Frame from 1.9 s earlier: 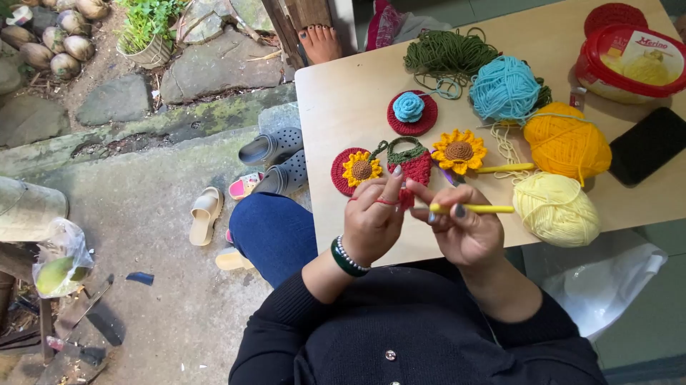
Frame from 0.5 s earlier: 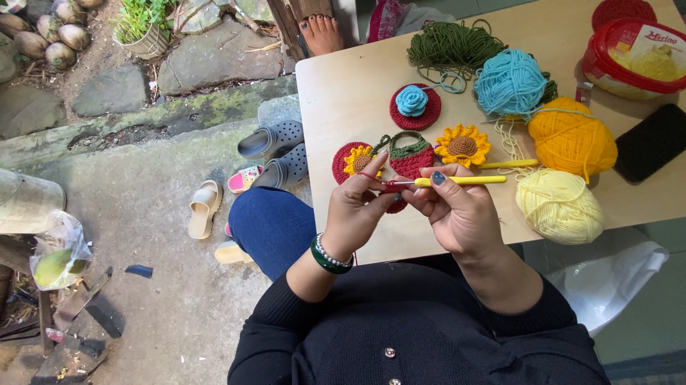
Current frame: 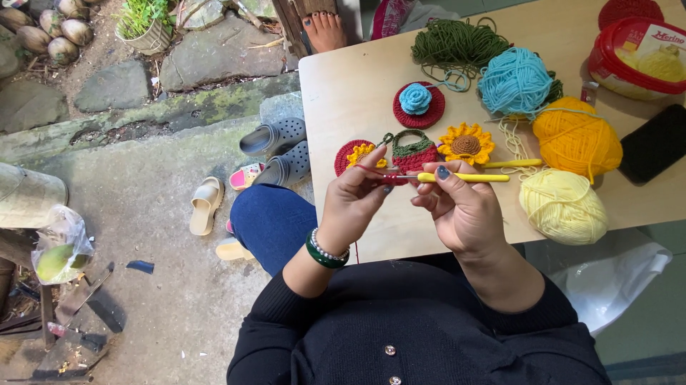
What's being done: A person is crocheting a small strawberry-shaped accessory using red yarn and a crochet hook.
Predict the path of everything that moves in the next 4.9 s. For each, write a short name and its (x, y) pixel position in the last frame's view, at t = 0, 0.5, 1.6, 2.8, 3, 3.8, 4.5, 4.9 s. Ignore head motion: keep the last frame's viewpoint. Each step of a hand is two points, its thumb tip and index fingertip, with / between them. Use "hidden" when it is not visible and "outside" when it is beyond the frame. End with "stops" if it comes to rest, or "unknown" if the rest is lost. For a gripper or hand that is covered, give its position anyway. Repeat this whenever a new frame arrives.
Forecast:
yellow-handled crochet hook: (454, 178) (449, 174) (469, 217) (458, 201) (448, 196) (480, 224) (457, 197) (464, 206)
unfinished red crochet piece with yarn tail: (398, 181) (401, 189) (403, 210) (400, 197) (395, 196) (390, 220) (399, 197) (414, 198)
left hand: (394, 189)/(383, 148) (407, 199)/(392, 149) (412, 218)/(401, 163) (407, 202)/(362, 143) (408, 199)/(406, 172) (387, 233)/(398, 161) (403, 206)/(376, 145) (405, 212)/(382, 151)
right hand: (442, 169)/(430, 165) (438, 169)/(426, 167) (446, 222)/(439, 211) (443, 192)/(428, 184) (437, 190)/(428, 176) (458, 233)/(448, 226) (451, 196)/(436, 190) (456, 201)/(446, 189)

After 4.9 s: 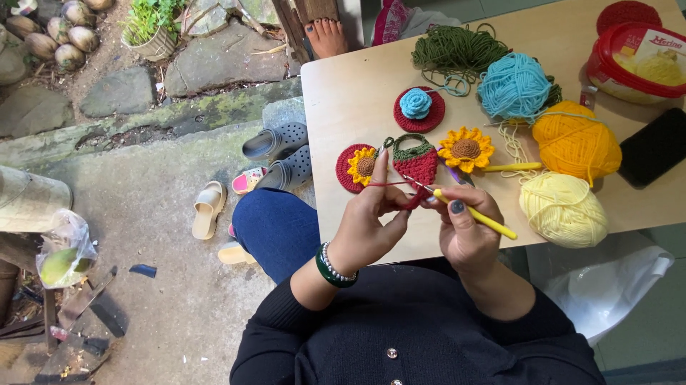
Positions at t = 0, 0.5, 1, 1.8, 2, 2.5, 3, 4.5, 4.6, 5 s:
yellow-handled crochet hook: (465, 209) (472, 204) (457, 210) (469, 198) (471, 200) (425, 237) (434, 246) (451, 197) (449, 193) (448, 191)
unfinished red crochet piece with yarn tail: (415, 200) (405, 197) (408, 208) (401, 221) (399, 218) (392, 206) (393, 215) (402, 201) (401, 199) (398, 196)
left hand: (406, 215)/(384, 154) (396, 211)/(378, 150) (402, 221)/(366, 145) (391, 230)/(404, 169) (384, 229)/(401, 167) (395, 221)/(387, 163) (391, 224)/(400, 169) (402, 202)/(391, 156) (404, 207)/(396, 160) (407, 203)/(390, 152)
right hand: (456, 203)/(447, 191) (457, 195)/(446, 186) (441, 204)/(428, 199) (455, 199)/(441, 200) (452, 200)/(438, 202) (406, 226)/(398, 213) (411, 240)/(404, 235) (446, 187)/(430, 185) (445, 185)/(429, 183) (438, 184)/(426, 178)

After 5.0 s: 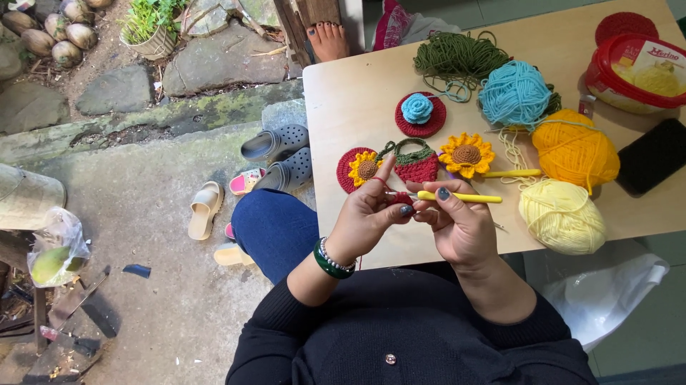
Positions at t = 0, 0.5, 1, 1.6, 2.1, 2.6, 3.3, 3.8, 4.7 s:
yellow-handled crochet hook: (450, 197) (443, 208) (473, 221) (446, 205) (452, 197) (451, 195) (443, 196) (451, 195) (467, 229)
unfinished red crochet piece with yarn tail: (400, 201) (402, 198) (398, 226) (402, 204) (401, 199) (403, 204) (406, 205) (407, 218) (398, 233)
left hand: (410, 208)/(393, 157) (409, 206)/(406, 172) (400, 236)/(405, 168) (401, 211)/(386, 158) (407, 209)/(402, 194) (404, 214)/(393, 165) (409, 213)/(396, 164) (409, 224)/(407, 173) (395, 247)/(409, 171)
right hand: (440, 190)/(429, 184) (433, 203)/(426, 192) (455, 228)/(442, 220) (438, 201)/(426, 193) (446, 191)/(434, 185) (441, 189)/(424, 185) (442, 191)/(429, 187) (448, 194)/(433, 192) (447, 234)/(438, 223)

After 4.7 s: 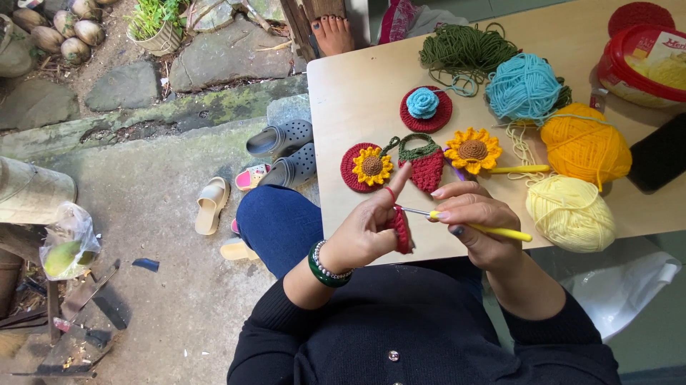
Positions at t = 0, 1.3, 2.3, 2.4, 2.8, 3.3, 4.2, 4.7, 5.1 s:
yellow-handled crochet hook: (469, 225) (458, 209) (463, 190) (460, 191) (463, 195) (462, 201) (484, 195) (479, 205) (427, 235)
unfinished red crochet piece with yarn tail: (400, 229) (406, 202) (414, 207) (416, 206) (411, 210) (417, 202) (405, 216) stops
left hand: (397, 243)/(411, 166) (399, 208)/(389, 151) (412, 212)/(400, 159) (415, 216)/(399, 158) (411, 218)/(403, 158) (415, 211)/(406, 165) (404, 219)/(416, 183) (397, 216)/(406, 187) (412, 216)/(409, 175)
right hand: (449, 230)/(440, 219) (450, 208)/(437, 202) (456, 186)/(443, 180) (450, 187)/(438, 179) (449, 191)/(438, 183) (451, 194)/(450, 180) (467, 200)/(452, 193) (448, 206)/(442, 199) (414, 217)/(408, 217)

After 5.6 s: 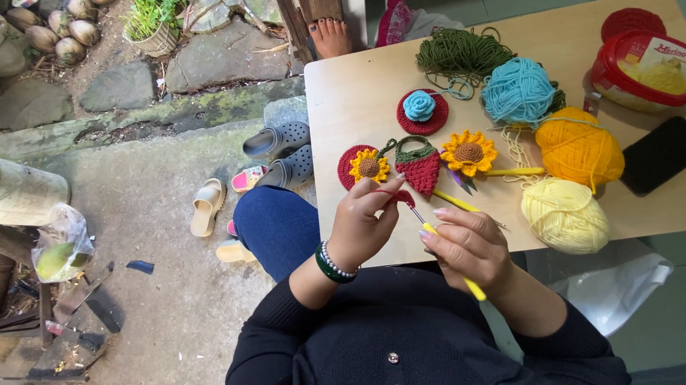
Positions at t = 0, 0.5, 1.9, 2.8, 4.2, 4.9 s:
yellow-handled crochet hook: (448, 255) (462, 195) (437, 174) stops
left hand: (391, 200)/(401, 178) (422, 210)/(417, 199) (332, 215)/(327, 187) (304, 245)/(294, 221) (255, 180)/(253, 180) (264, 171)/(257, 165)
right hand: (425, 244)/(419, 238) (455, 188)/(442, 183) (453, 202)/(444, 191) (435, 252)/(446, 249) (495, 277)/(500, 254) (494, 248)/(487, 229)

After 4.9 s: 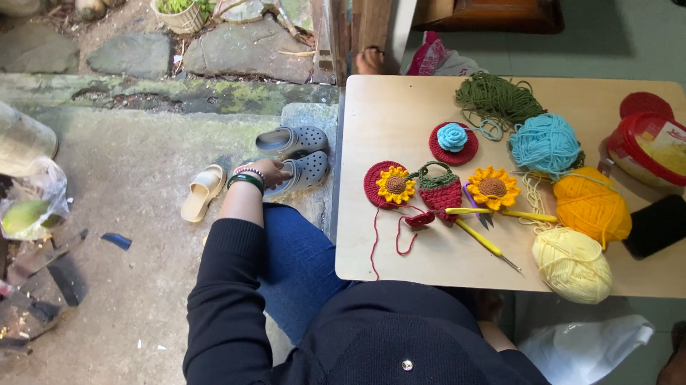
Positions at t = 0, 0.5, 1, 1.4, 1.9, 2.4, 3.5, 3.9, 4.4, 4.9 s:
yellow-handled crochet hook: (462, 211) (462, 211) (462, 211) (462, 211) (462, 211) (462, 211) (462, 211) (469, 217) (479, 226) (479, 222)
unfinished red crochet piece with yarn tail: (419, 219) (419, 219) (419, 219) (419, 219) (419, 219) (419, 219) (419, 219) (423, 219) (454, 209) (445, 212)
left hand: (292, 175)/(284, 168) (318, 174)/(312, 158) (309, 149)/(309, 131) (315, 153)/(306, 113) (284, 174)/(269, 166) (284, 171)/(269, 162) (376, 196)/(379, 188) (424, 228)/(420, 218) (457, 209)/(461, 198) (444, 211)/(443, 200)
right hand: (490, 294)/(486, 274) (485, 295)/(481, 283) (504, 299)/(498, 294) (478, 277)/(481, 272) (482, 354)/(490, 361) (454, 347)/(462, 356) (481, 338)/(474, 335) (452, 212)/(451, 209) (465, 222)/(459, 210) (463, 217)/(463, 222)

